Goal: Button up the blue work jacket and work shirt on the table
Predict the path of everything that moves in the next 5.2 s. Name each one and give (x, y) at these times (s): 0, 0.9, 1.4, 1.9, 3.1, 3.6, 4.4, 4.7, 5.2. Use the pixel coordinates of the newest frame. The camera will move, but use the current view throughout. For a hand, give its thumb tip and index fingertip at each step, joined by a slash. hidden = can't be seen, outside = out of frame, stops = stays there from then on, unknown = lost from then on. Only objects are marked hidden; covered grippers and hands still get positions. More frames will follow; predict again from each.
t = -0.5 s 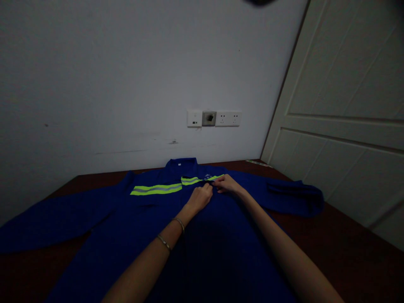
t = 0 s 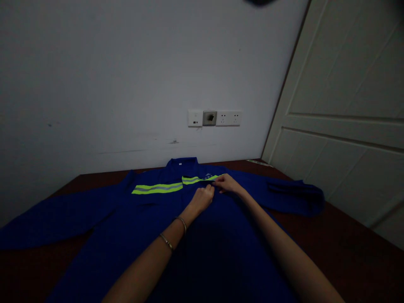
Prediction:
blue work jacket with reflective stripes: (191, 219) (187, 237) (188, 250) (188, 256) (186, 255) (187, 256) (188, 256) (187, 254) (188, 257)
left hand: (211, 193)/(212, 193) (176, 203)/(176, 212) (185, 220)/(183, 228) (185, 215)/(181, 224) (185, 215)/(184, 216) (187, 215)/(185, 220) (186, 223)/(183, 226) (184, 224)/(183, 227) (183, 226)/(182, 228)
right hand: (213, 184)/(215, 186) (195, 208)/(194, 209) (188, 221)/(188, 227) (186, 222)/(190, 230) (187, 221)/(190, 228) (186, 220)/(188, 227) (189, 220)/(190, 221) stops

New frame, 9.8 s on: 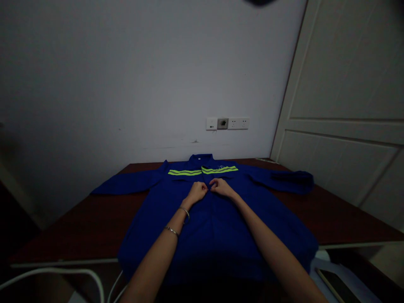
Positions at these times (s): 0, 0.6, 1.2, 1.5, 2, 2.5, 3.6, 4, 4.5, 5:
left hand: (206, 189)/(208, 191) (207, 189)/(208, 191) (207, 188)/(207, 190) (207, 188)/(207, 189) (207, 187)/(207, 189) (208, 187)/(209, 189) (207, 189)/(204, 181) (205, 185)/(202, 181) (212, 212)/(202, 214) (209, 210)/(208, 211)
right hand: (213, 190)/(209, 186) (214, 189)/(212, 181) (213, 188)/(212, 181) (213, 188)/(212, 181) (209, 184)/(211, 184) (209, 183)/(208, 187) (207, 193)/(207, 185) (206, 190)/(206, 182) (217, 204)/(214, 205) (212, 209)/(211, 207)

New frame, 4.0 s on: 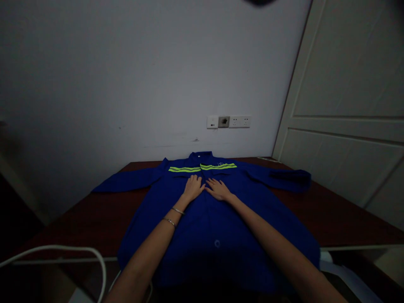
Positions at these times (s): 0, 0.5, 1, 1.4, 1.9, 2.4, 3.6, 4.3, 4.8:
left hand: (205, 184)/(202, 179) (212, 211)/(202, 214) (209, 209)/(207, 210) (205, 188)/(204, 191) (204, 196)/(204, 192) (203, 196)/(205, 190) (205, 190)/(204, 193) stops
right hand: (206, 189)/(206, 181) (217, 203)/(214, 204) (212, 208)/(211, 206) (206, 189)/(208, 188) stops

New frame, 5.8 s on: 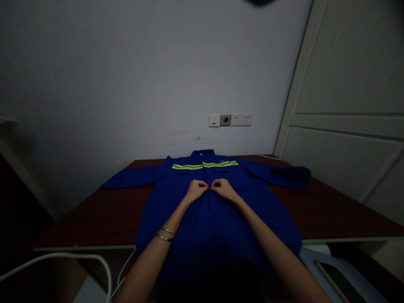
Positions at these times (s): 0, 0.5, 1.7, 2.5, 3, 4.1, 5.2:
left hand: (207, 187)/(210, 188) (200, 184)/(200, 182) (211, 200)/(209, 202) (213, 201)/(210, 203) (209, 201)/(210, 201) (211, 198)/(211, 200) (197, 191)/(197, 192)
right hand: (213, 188)/(211, 190) (220, 182)/(221, 183) (212, 200)/(213, 200) (214, 197)/(212, 198) (213, 196)/(213, 197) (217, 196)/(212, 195) unknown

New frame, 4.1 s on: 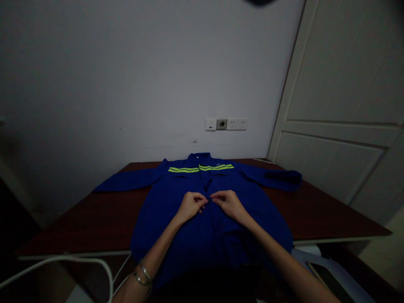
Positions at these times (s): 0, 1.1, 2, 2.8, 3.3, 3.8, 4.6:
left hand: (208, 201)/(208, 203) (194, 194)/(194, 195) (205, 194)/(205, 194) (210, 197)/(205, 199) stops

